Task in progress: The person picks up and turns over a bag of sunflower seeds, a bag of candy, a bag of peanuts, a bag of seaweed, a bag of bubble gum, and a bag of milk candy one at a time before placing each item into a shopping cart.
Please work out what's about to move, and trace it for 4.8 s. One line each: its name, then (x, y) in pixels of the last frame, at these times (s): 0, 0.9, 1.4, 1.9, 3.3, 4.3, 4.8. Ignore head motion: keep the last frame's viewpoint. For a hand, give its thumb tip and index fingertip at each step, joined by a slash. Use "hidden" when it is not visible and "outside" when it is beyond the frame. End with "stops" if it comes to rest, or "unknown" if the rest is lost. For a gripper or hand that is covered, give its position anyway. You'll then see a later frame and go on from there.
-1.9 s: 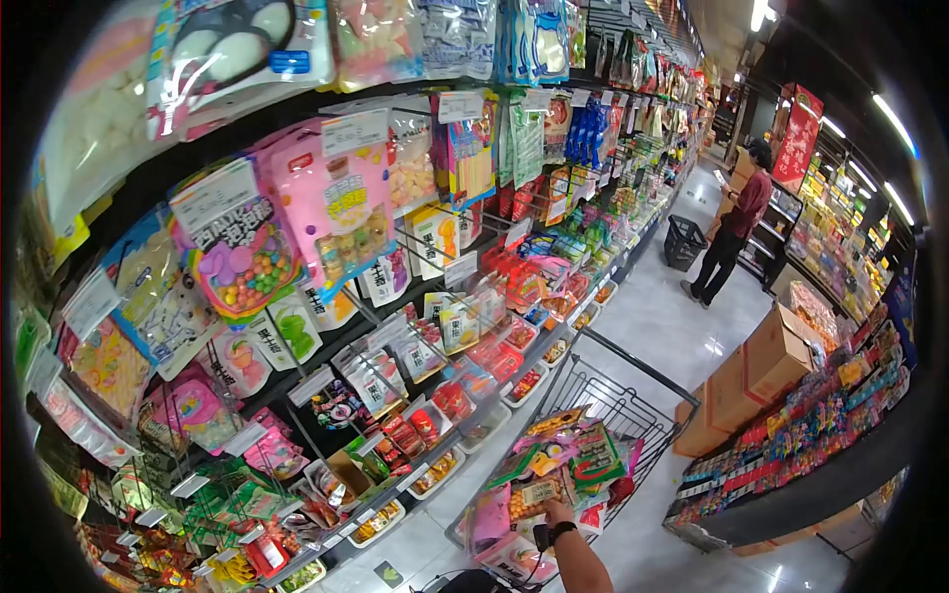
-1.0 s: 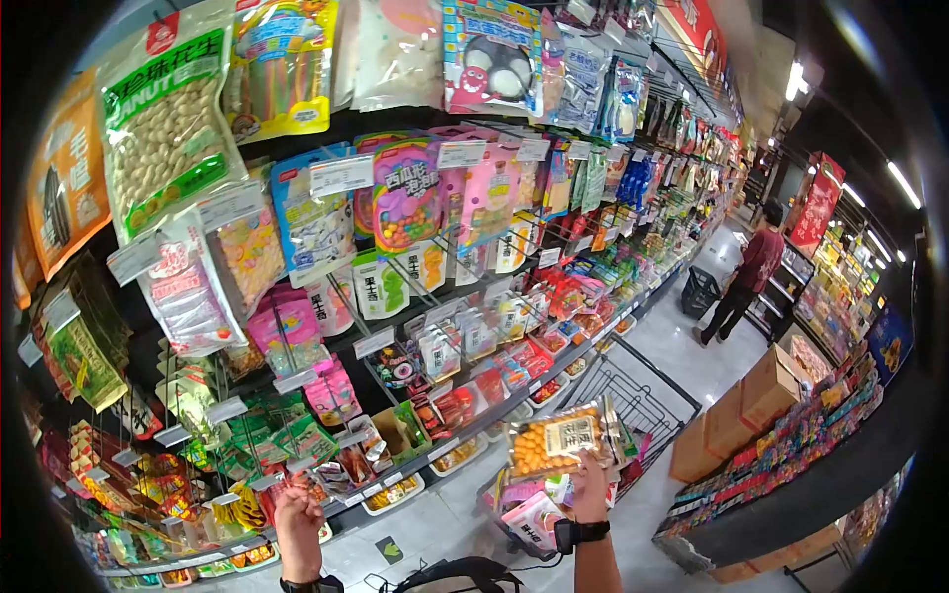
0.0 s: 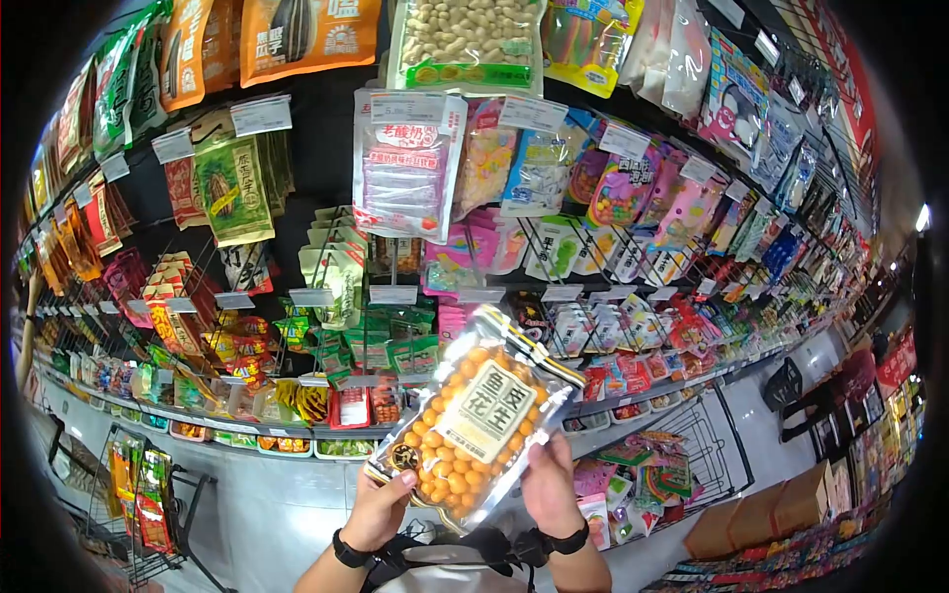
clear and silver bag of orange coated peanuts: (474, 420) (446, 445) (431, 444) (413, 446) (438, 442) (445, 450) (478, 452)
left hand: (417, 475)/(415, 435) (417, 485)/(427, 465) (399, 483)/(403, 460) (368, 487)/(368, 458) (411, 478)/(417, 457) (418, 507)/(430, 457) (414, 489)/(414, 451)
right hand: (525, 447)/(527, 414) (476, 491)/(475, 456) (545, 499)/(558, 447) outside (491, 484)/(488, 471) (448, 514)/(464, 454) (516, 505)/(483, 487)

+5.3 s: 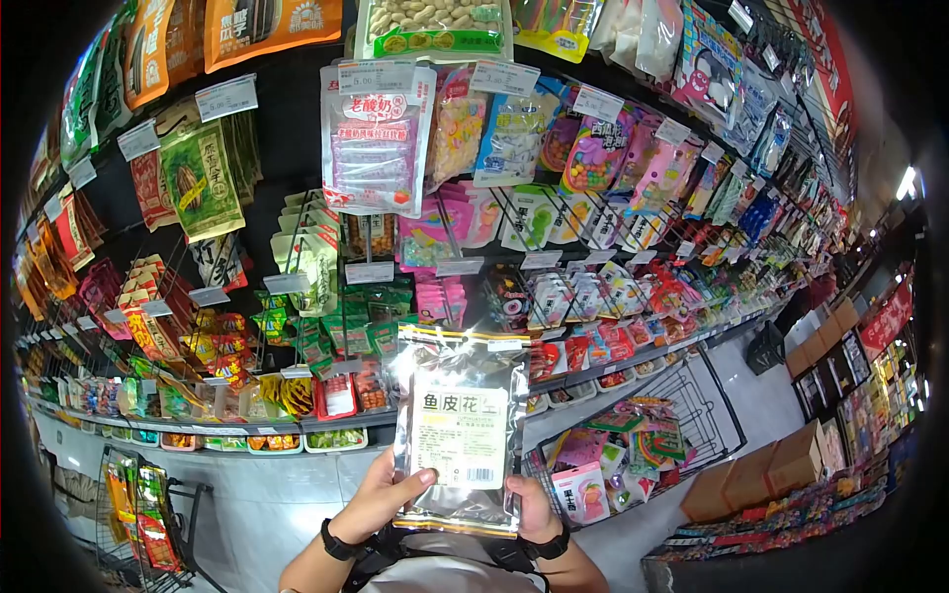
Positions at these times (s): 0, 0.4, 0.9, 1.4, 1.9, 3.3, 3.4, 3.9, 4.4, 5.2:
clear and silver bag of orange coated peanuts: (460, 430) (456, 430) (445, 430) (426, 430) (350, 414) (356, 374) (364, 362) (425, 321) (416, 297) (382, 290)
left hand: (429, 474)/(427, 443) (430, 475)/(428, 442) (420, 477)/(420, 442) (404, 479)/(403, 445) (358, 476)/(339, 438) (357, 414)/(348, 396) (363, 400)/(351, 383) (367, 324)/(357, 301) (370, 287)/(359, 270) (349, 289)/(349, 269)
right hand: (506, 478)/(467, 473) (496, 481)/(467, 458) (482, 479)/(459, 457) (466, 478)/(440, 461) (409, 465)/(411, 419) (387, 390)/(387, 366) (394, 380)/(393, 360) (445, 343)/(447, 321) (423, 313)/(423, 305) (397, 309)/(400, 293)

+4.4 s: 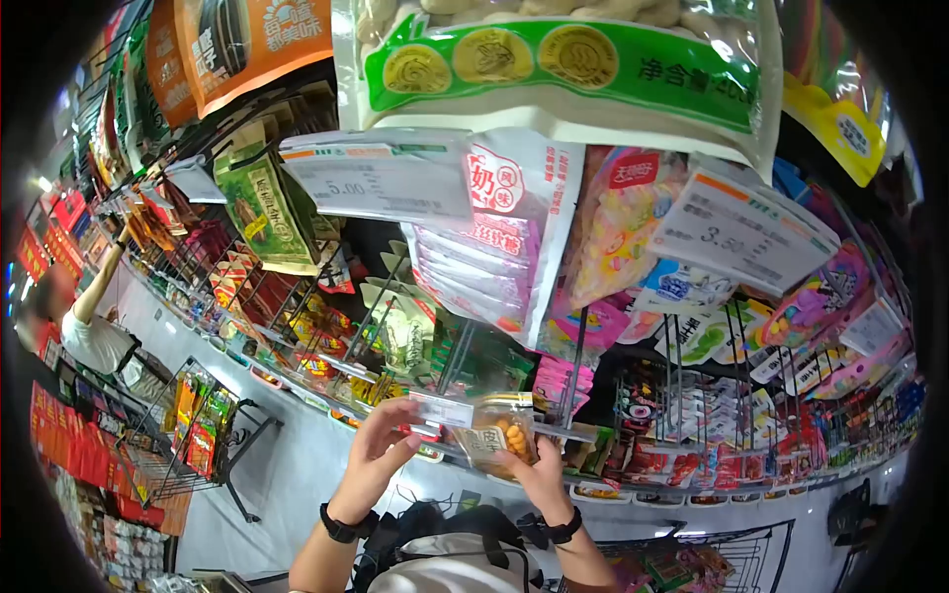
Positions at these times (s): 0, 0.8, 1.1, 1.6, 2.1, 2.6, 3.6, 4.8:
clear and silver bag of orange coated peanuts: (497, 437) (466, 405) (468, 359) (479, 331) (487, 329) (496, 326) stops
left hand: (418, 443)/(417, 408) (387, 440)/(404, 405) (359, 431)/(381, 401) (306, 425)/(317, 403) (296, 465)/(304, 461) (328, 457)/(335, 456) (476, 537)/(477, 537) (524, 578)/(531, 574)
right hand: (500, 453)/(510, 435) (477, 427)/(492, 405) (483, 365)/(499, 348) (497, 325)/(514, 310) (508, 394)/(508, 378) (594, 485)/(593, 470) outside outside

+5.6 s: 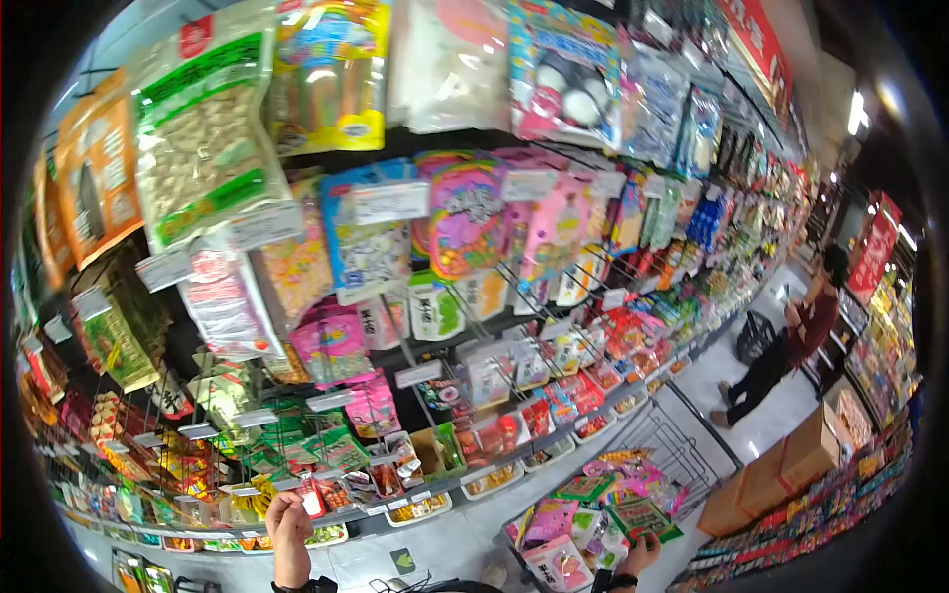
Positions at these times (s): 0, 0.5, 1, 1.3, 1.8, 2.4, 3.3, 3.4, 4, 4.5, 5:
green bag of seaweed: (644, 519) (599, 440) (330, 483) (287, 496) (293, 495) (300, 493) (277, 492) (276, 493) (276, 497) (338, 520) (333, 516)
left hand: (298, 503)/(299, 508) (242, 524)/(246, 522) (252, 555)/(249, 530) (246, 560)/(232, 525) (250, 556)/(245, 526) (258, 558)/(249, 530) (252, 559)/(242, 523) (247, 555)/(241, 524) (224, 535)/(230, 512) (261, 530)/(275, 511) (275, 542)/(270, 509)
right hand: (639, 535)/(649, 531) (605, 502)/(618, 489) (407, 533)/(412, 506) (347, 529)/(350, 505) (363, 529)/(361, 495) (372, 535)/(370, 499) (350, 570)/(343, 543) (354, 576)/(342, 544) (363, 550)/(358, 502) (370, 553)/(365, 524) (348, 550)/(350, 519)

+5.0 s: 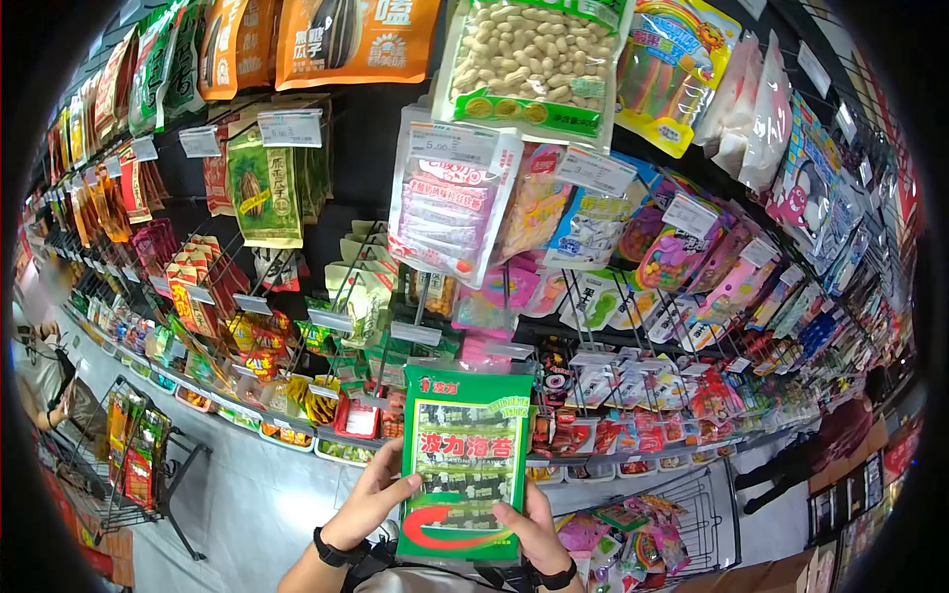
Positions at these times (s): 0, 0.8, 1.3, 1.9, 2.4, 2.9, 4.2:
green bag of seaweed: (464, 463) (442, 456) (475, 477) (479, 526) (412, 534) (297, 468) (334, 469)
left hand: (417, 479)/(414, 440) (220, 518)/(248, 512) (390, 499)/(395, 474) (440, 568)/(440, 547) (386, 577)/(391, 560) (261, 505)/(278, 496) (304, 515)/(314, 501)
right hand: (496, 507)/(497, 474) (453, 503)/(468, 479) (497, 528)/(506, 502) (520, 566)/(510, 532) (459, 576)/(451, 543) (329, 522)/(332, 495) (401, 522)/(404, 492)

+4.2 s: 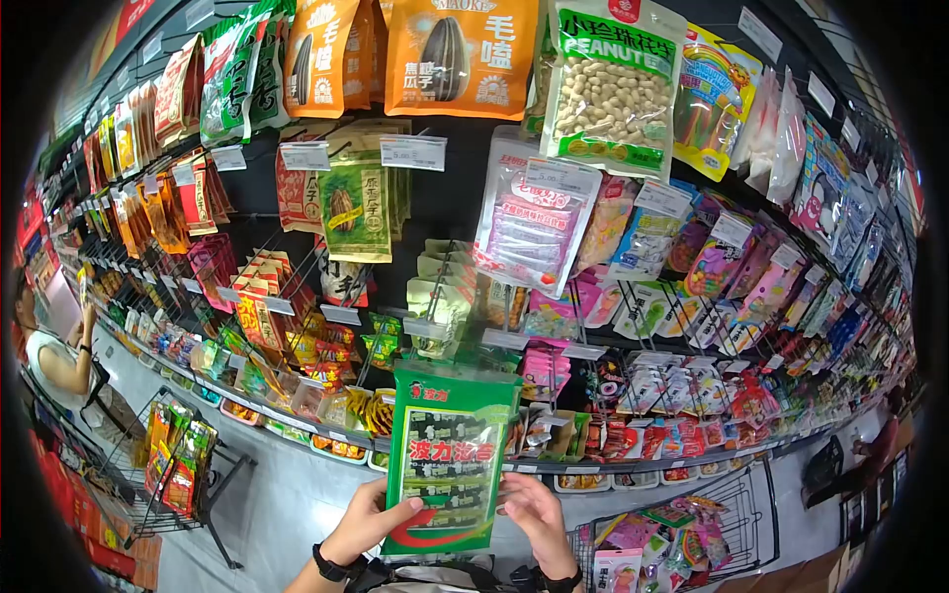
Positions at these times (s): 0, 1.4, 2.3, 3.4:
green bag of seaweed: (449, 458) (534, 481) (450, 476) (527, 495)
left hand: (421, 503)/(425, 491) (452, 549)/(475, 504) (424, 510)/(420, 479) (467, 540)/(481, 512)
right hand: (507, 504)/(507, 478) (472, 529)/(484, 473) (502, 514)/(484, 501) (527, 552)/(546, 502)

